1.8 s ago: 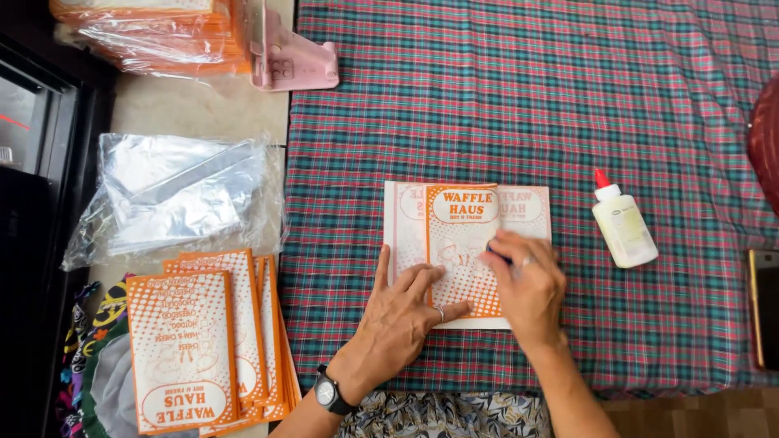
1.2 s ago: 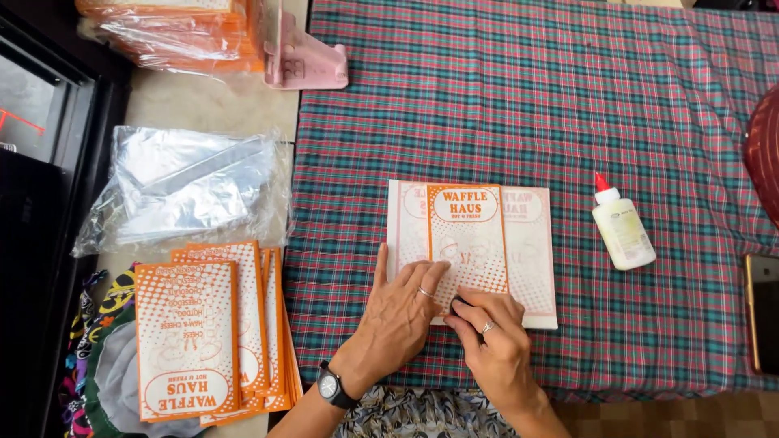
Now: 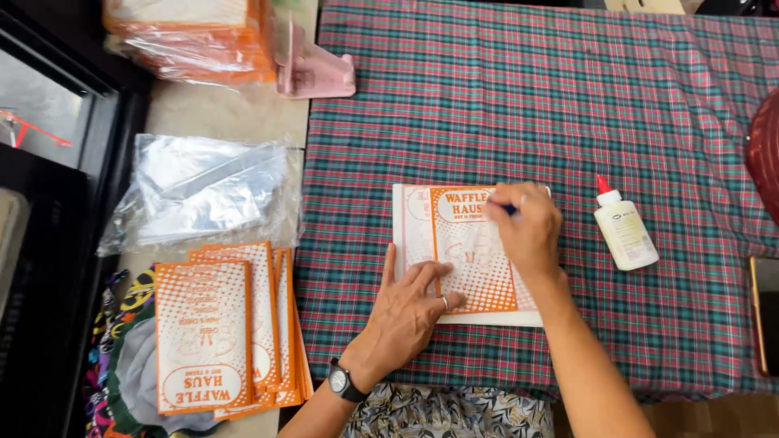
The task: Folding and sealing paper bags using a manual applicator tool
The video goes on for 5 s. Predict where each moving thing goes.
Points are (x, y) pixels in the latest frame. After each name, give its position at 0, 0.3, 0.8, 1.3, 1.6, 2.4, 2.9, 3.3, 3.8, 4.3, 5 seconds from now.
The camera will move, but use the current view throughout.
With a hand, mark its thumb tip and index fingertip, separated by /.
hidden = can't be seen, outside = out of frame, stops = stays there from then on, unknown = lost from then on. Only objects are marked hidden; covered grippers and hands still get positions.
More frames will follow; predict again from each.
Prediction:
folded orange Waffle Haus paper bag: (472, 251) (466, 242) (472, 251) (477, 290) (470, 314) (199, 313) stops
round blue cap tool: (504, 209) (473, 251) (482, 315) (655, 302) (655, 300) (649, 303) stops
left hand: (444, 302)/(462, 302) (437, 297)/(443, 274) (446, 301)/(445, 297) (472, 393)/(473, 344) (471, 389)/(468, 382) (173, 253)/(142, 225) (403, 322)/(403, 272) (406, 324)/(400, 273) (412, 323)/(400, 299) (412, 323)/(403, 308) (411, 321)/(403, 307)
right hand: (485, 206)/(492, 199) (461, 249)/(465, 245) (471, 319)/(473, 307) (640, 306)/(643, 292) (637, 291)/(640, 290) (528, 328)/(541, 285) (530, 331)/(552, 295) (532, 332)/(549, 303) stops

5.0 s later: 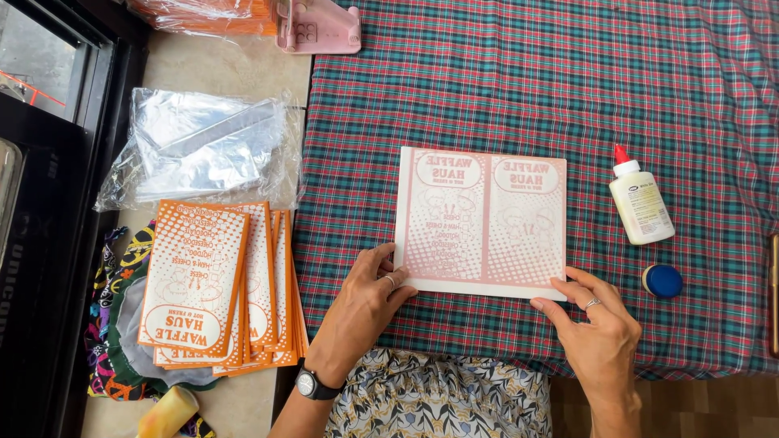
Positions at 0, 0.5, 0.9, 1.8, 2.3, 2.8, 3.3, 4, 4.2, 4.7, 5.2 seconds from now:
unfolded printed paper bag sheet: (482, 224) (481, 223) (481, 222) (484, 218) (481, 218) (480, 216) (482, 214) (485, 208) (483, 206) (483, 202) (483, 199)
left hand: (412, 289)/(404, 275) (412, 283)/(402, 276) (411, 280)/(401, 275) (406, 290)/(399, 271) (404, 288)/(400, 274) (402, 287)/(397, 278) (405, 277)/(402, 273) (405, 262)/(400, 268) (407, 262)/(398, 269) (408, 261)/(398, 271) (406, 262)/(396, 258)
right hand: (537, 305)/(554, 282) (537, 304)/(556, 283) (500, 304)/(518, 274) (483, 287)/(485, 280) (482, 288)/(486, 278) (483, 289)/(485, 278) (482, 285)/(487, 277) (484, 277)/(489, 271) stops

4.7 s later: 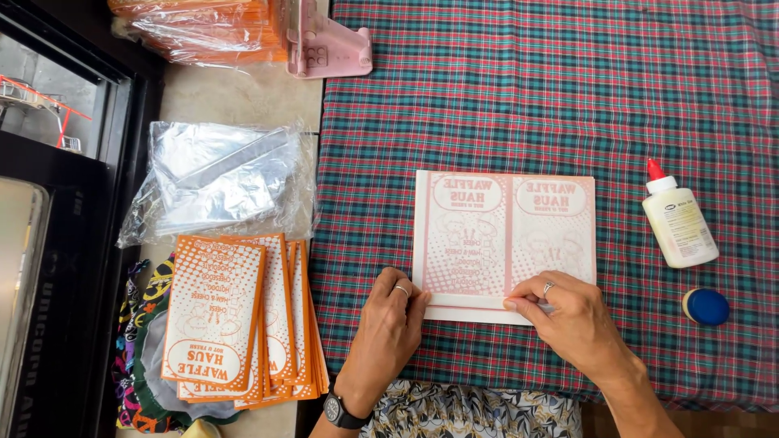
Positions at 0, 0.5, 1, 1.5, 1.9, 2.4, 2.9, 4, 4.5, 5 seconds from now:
left hand: (427, 293)/(416, 303) (424, 295)/(414, 291) (441, 322)/(448, 296) (500, 370)/(482, 305) (501, 380)/(509, 309) (508, 379)/(511, 308) (509, 378)/(513, 309) (524, 384)/(532, 300) stops
right hand: (507, 305)/(513, 299) (507, 303)/(513, 301) (506, 303)/(513, 300) (508, 303)/(539, 302) (536, 312)/(545, 307) (545, 310)/(554, 309) (549, 313)/(558, 312) (543, 306)/(554, 307) (560, 313)/(567, 310) (554, 308)/(567, 307)

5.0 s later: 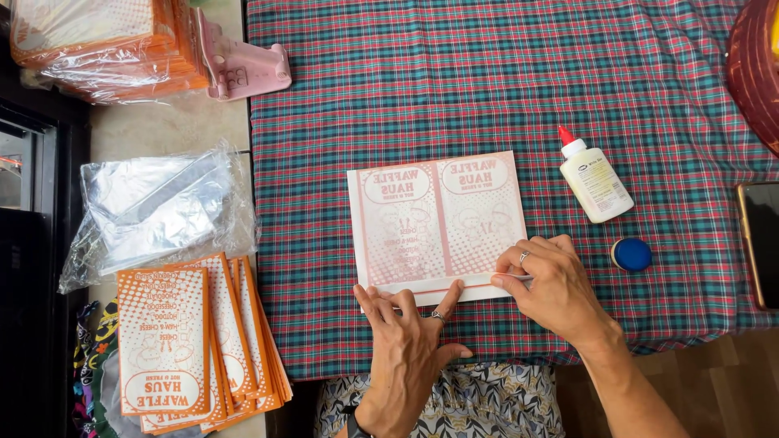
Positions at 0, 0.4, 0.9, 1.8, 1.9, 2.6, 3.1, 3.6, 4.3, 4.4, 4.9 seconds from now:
round blue cap tool: (631, 254) (631, 254) (629, 260) (503, 297) (526, 285) (440, 300) (395, 297) (337, 286) (408, 293) (350, 285) (315, 284)
unfolded printed paper bag sheet: (438, 224) (438, 223) (438, 227) (435, 230) (435, 228) (420, 230) (428, 230) (429, 228) (432, 235) stops
left hand: (473, 356)/(466, 277) (472, 355)/(464, 277) (469, 360)/(463, 279) (469, 364)/(459, 281) (468, 362)/(461, 282) (445, 363)/(388, 286) (413, 321)/(393, 292) (348, 300)/(331, 280) (406, 311)/(414, 296) (350, 302)/(359, 290) (368, 307)/(367, 306)
right hand: (492, 282)/(502, 279) (503, 280)/(516, 272) (592, 256)/(614, 241) (479, 306)/(482, 285) (504, 300)/(511, 278) (424, 327)/(427, 282) (435, 307)/(435, 292) (444, 305)/(440, 292) stops

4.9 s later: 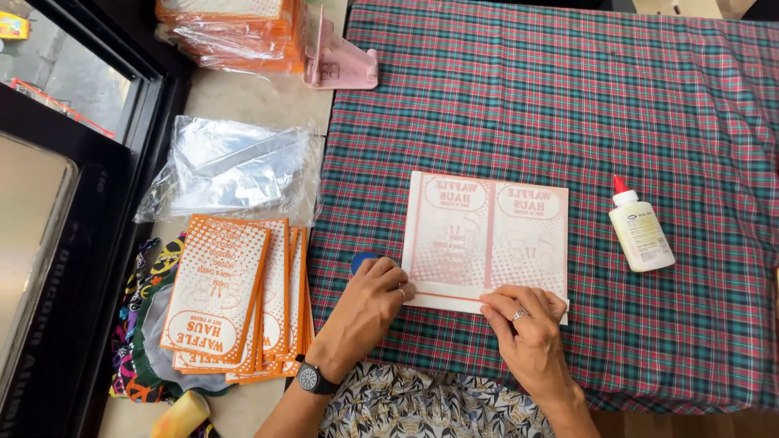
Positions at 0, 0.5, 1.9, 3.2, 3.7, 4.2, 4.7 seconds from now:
unfolded printed paper bag sheet: (487, 241) (485, 238) (482, 225) stops
left hand: (414, 295)/(410, 295) (409, 276)/(399, 293) (498, 300)/(496, 317) (524, 286)/(516, 285) (531, 286)/(531, 286) stops
right hand: (483, 311)/(482, 300) (432, 287)/(434, 287) (545, 302)/(544, 296) (547, 290)/(551, 299) (545, 290)/(549, 300) (547, 287)/(551, 299) (553, 319)/(546, 307)

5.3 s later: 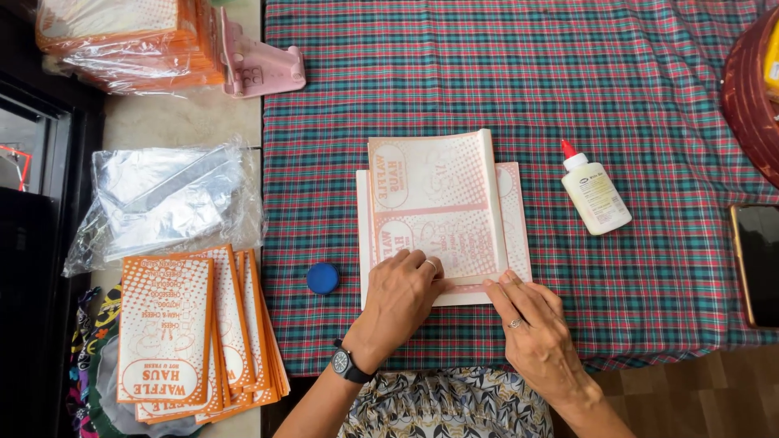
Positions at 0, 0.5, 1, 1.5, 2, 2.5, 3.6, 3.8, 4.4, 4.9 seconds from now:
left hand: (449, 280)/(430, 281) (436, 282)/(412, 285) (402, 282)/(386, 288) (400, 282)/(383, 285) (343, 271)/(333, 252) (430, 306)/(443, 271) (379, 303)/(396, 270) (393, 290)/(405, 296) (469, 286)/(475, 301) (362, 288)/(353, 261)
right hand: (509, 306)/(487, 285) (505, 304)/(477, 283) (501, 301)/(462, 282) (492, 301)/(457, 280) (496, 303)/(457, 282) (490, 307)/(458, 283) (533, 305)/(507, 270) (531, 302)/(509, 270) (532, 299)/(507, 271) (517, 296)/(501, 272)

